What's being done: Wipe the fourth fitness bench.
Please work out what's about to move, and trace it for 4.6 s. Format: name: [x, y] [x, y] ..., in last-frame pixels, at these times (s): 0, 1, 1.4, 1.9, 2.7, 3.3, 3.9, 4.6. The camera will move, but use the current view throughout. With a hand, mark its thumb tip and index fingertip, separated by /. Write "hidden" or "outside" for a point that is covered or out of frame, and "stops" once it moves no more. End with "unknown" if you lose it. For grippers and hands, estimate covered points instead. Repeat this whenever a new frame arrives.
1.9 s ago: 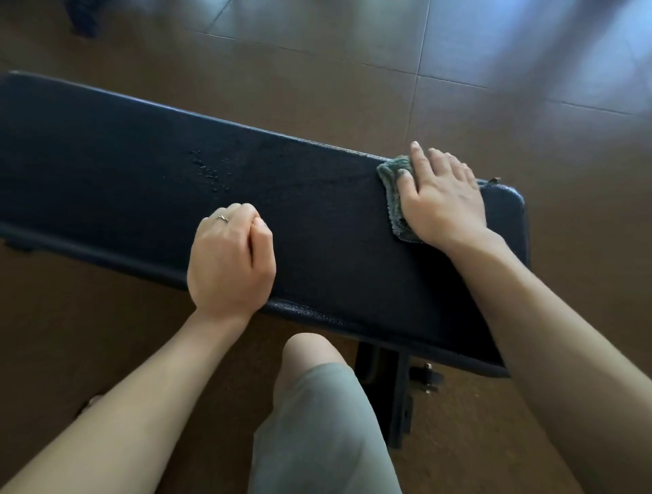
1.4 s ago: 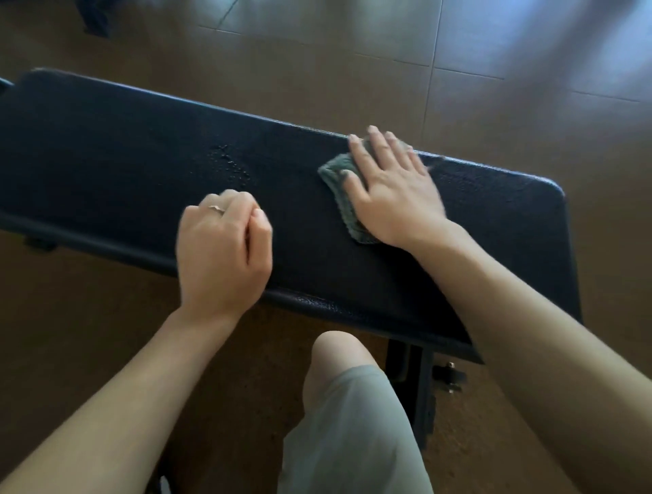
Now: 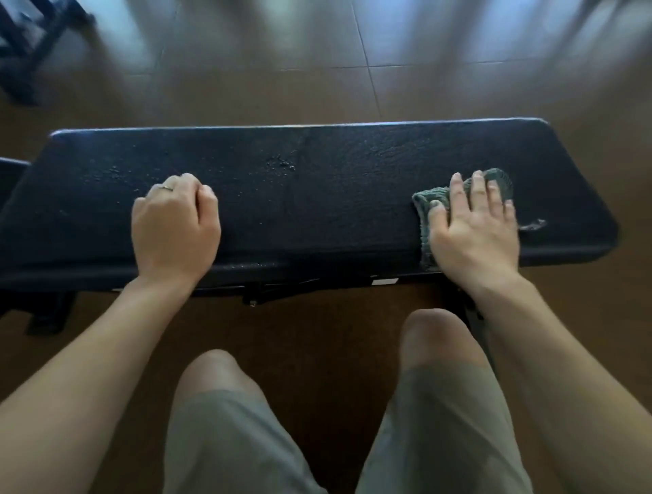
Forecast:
gray-green rag: [448, 204] [319, 222] [258, 202] [248, 203] [239, 167] [218, 182] [146, 219] [161, 223]
left hand: [199, 184]/[203, 206] [197, 198]/[197, 215] [192, 197]/[195, 216] [188, 195]/[195, 215] [183, 196]/[189, 223] [187, 196]/[188, 220] [60, 187]/[69, 211] [70, 191]/[81, 218]
right hand: [437, 203]/[460, 175] [314, 228]/[326, 196] [220, 232]/[240, 198] [229, 204]/[247, 166] [232, 152]/[227, 125] [208, 174]/[201, 142] [130, 224]/[146, 182] [152, 219]/[172, 179]

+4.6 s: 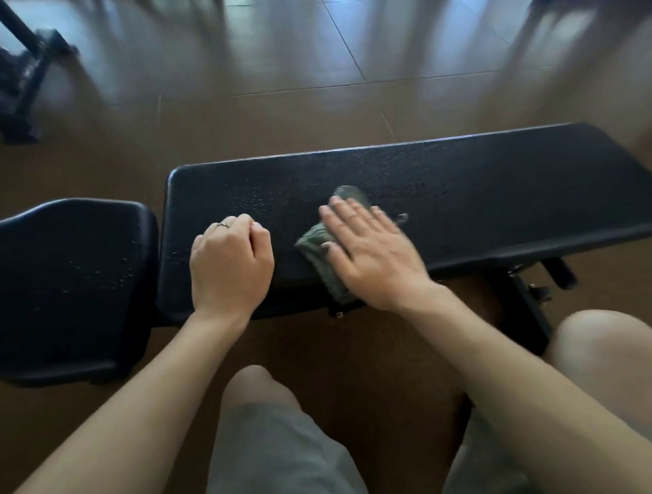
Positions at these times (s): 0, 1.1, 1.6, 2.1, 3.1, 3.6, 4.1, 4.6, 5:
gray-green rag: [328, 244] [292, 264] [261, 233] [384, 167] [275, 232] [249, 244] [241, 275] [187, 274] [262, 201]
left hand: [252, 223]/[256, 249] [212, 235]/[219, 257] [211, 232]/[218, 255] [218, 231]/[225, 255] [210, 231]/[221, 254] [145, 274]/[154, 259] [125, 269]/[164, 250] [114, 277]/[170, 254] [119, 281]/[162, 257]
right hand: [330, 241]/[326, 202] [295, 278]/[291, 237] [243, 264]/[236, 226] [377, 156]/[396, 140] [270, 231]/[274, 194] [242, 268]/[233, 225] [253, 312]/[222, 275] [137, 258]/[156, 264] [256, 189]/[257, 159]

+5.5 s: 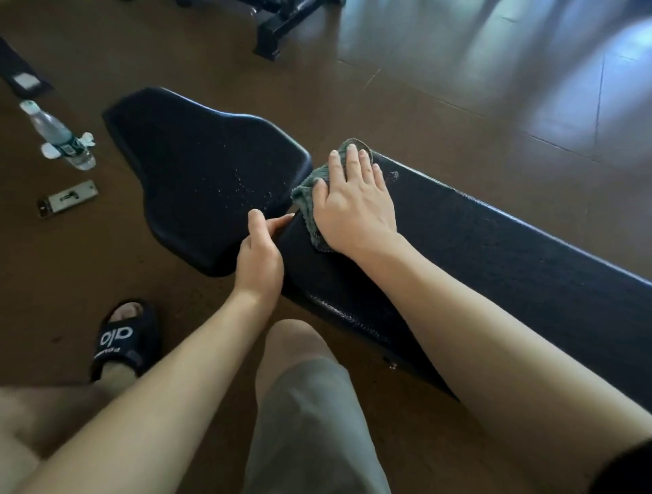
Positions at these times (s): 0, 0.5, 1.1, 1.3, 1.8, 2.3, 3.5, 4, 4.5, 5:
gray-green rag: [321, 194] [282, 184] [208, 113] [164, 179] [186, 188] [250, 202] [279, 159] [278, 160] [213, 174] [228, 177]
left hand: [256, 211]/[296, 214] [131, 150]/[146, 161] [120, 121]/[105, 122] [121, 125]/[107, 124] [133, 153]/[111, 137] stops
right hand: [321, 179]/[337, 150] [293, 150]/[290, 162] [210, 111]/[230, 95] [145, 199]/[163, 166] [174, 202]/[199, 175] [241, 204]/[275, 196] [271, 161]/[302, 161] [271, 162]/[303, 163] [231, 159]/[223, 158] [224, 181]/[253, 163]

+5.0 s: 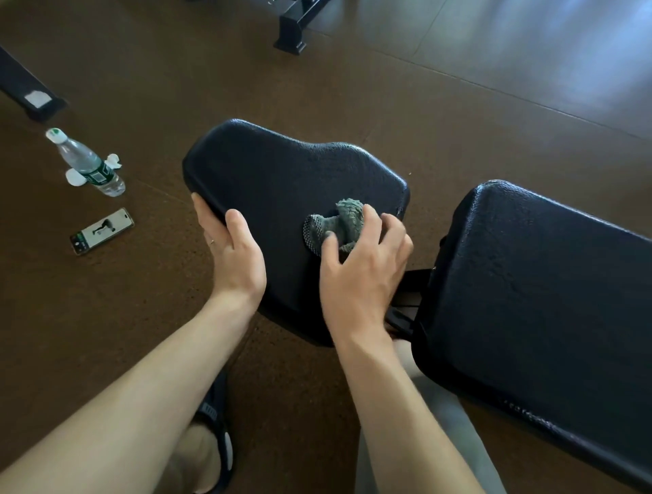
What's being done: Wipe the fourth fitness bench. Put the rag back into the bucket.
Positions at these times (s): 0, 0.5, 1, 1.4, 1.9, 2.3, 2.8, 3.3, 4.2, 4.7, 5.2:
gray-green rag: [336, 228] [355, 155] [361, 284] [388, 197] [383, 232] [393, 233] [360, 259] [230, 248] [290, 219] [326, 243] hidden
left hand: [228, 209]/[193, 191] [228, 210]/[193, 192] [230, 210]/[194, 193] [233, 211]/[198, 194] [226, 208]/[197, 185] [227, 209]/[195, 187] [223, 207]/[196, 184] [204, 203]/[257, 203] [215, 202]/[207, 181] [240, 229]/[219, 223] unknown
right hand: [333, 235]/[364, 209] [347, 167]/[354, 151] [341, 300]/[365, 272] [376, 205]/[397, 193] [369, 254]/[377, 229] [381, 245]/[392, 224] [345, 281]/[359, 252] [248, 292]/[228, 257] [295, 253]/[294, 219] [327, 258]/[332, 230] unknown

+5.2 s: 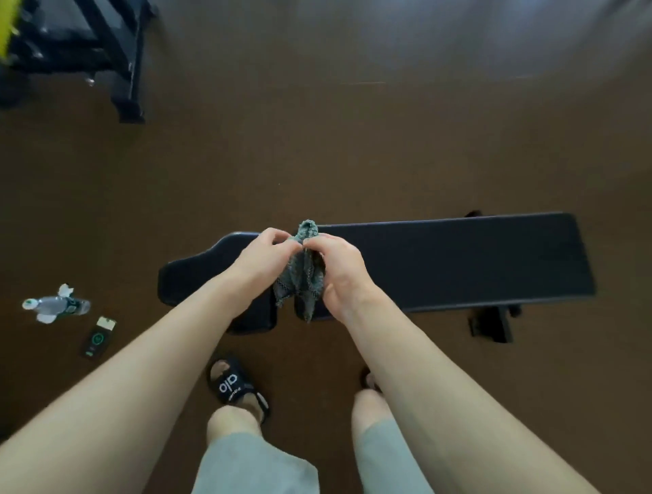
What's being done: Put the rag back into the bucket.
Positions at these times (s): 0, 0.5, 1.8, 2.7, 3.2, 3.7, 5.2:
gray-green rag: [303, 271] [472, 245] outside hidden hidden hidden hidden
left hand: [302, 237]/[297, 234] [510, 222]/[473, 221] outside unknown
right hand: [304, 245]/[303, 239] [505, 225]/[492, 211] outside unknown

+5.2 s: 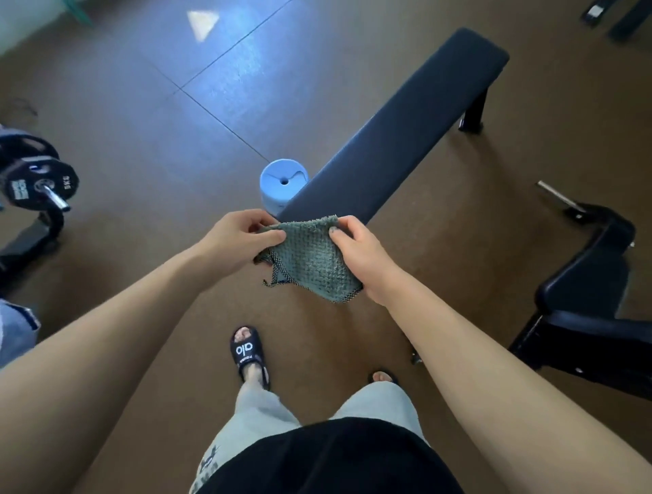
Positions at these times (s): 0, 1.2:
gray-green rag: [311, 256] [242, 150]
left hand: [281, 233]/[283, 238] [230, 140]/[231, 132]
right hand: [333, 229]/[324, 228] [258, 159]/[263, 151]

